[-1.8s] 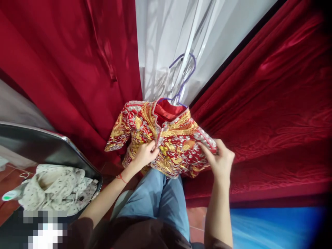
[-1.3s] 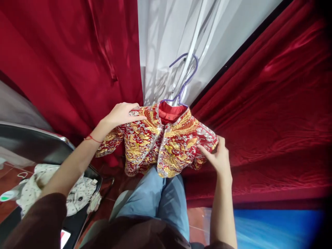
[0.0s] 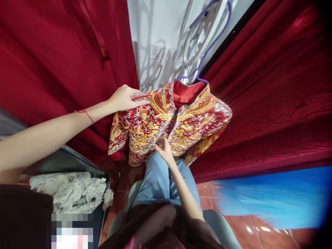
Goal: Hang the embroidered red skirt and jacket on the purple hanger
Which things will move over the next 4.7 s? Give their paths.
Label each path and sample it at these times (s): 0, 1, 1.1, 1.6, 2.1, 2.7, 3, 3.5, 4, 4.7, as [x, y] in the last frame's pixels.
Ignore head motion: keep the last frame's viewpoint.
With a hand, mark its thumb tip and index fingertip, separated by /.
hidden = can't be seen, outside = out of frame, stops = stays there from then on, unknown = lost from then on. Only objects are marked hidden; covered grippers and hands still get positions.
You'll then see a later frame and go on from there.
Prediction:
red and gold embroidered jacket: [169, 124] [160, 123] [158, 123] [165, 123] [170, 122] [169, 122] [166, 122] [165, 123] [162, 121] [162, 122]
left hand: [147, 103]/[138, 103] [112, 114]/[110, 110] unknown
right hand: [156, 143]/[158, 140] [170, 143]/[170, 148] [168, 141]/[168, 147] [164, 143]/[164, 147] [169, 150]/[168, 150] [158, 150]/[158, 151] [155, 151]/[156, 151] [161, 151]/[159, 153] [157, 154]/[156, 154] [159, 160]/[163, 164]

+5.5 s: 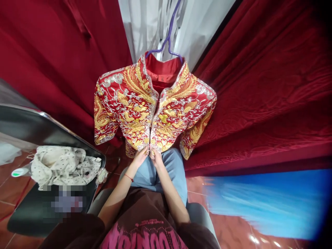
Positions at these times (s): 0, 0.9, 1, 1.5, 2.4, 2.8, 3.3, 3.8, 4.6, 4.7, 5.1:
red and gold embroidered jacket: [156, 109] [156, 109] [156, 110] [156, 109] [158, 109] [157, 108] [155, 107] [155, 109] [151, 110] [150, 110] [150, 113]
left hand: [147, 147]/[147, 146] [148, 148]/[147, 145] [149, 148]/[148, 145] [149, 150]/[148, 148] [151, 152]/[150, 147] [150, 151]/[148, 147] [150, 144]/[149, 143] [151, 136]/[150, 135] [145, 127]/[143, 130] [138, 114]/[136, 115] [157, 92]/[159, 90]
right hand: [150, 147]/[153, 151] [151, 146]/[154, 151] [151, 145]/[154, 150] [152, 150]/[155, 154] [152, 150]/[154, 151] [151, 142]/[152, 145] [150, 135]/[150, 137] [152, 123]/[150, 125] [157, 96]/[155, 100] [156, 96]/[154, 98] [157, 100]/[154, 103]

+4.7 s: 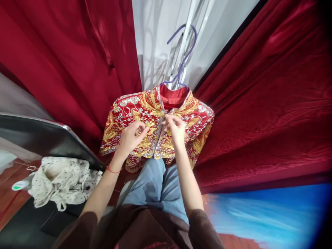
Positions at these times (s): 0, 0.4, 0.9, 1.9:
left hand: [149, 130]/[147, 131] [168, 112]/[170, 110] [162, 111]/[164, 110] [126, 116]/[122, 114]
right hand: [166, 115]/[164, 116] [168, 119]/[164, 121] [172, 117]/[173, 122] [199, 135]/[204, 130]

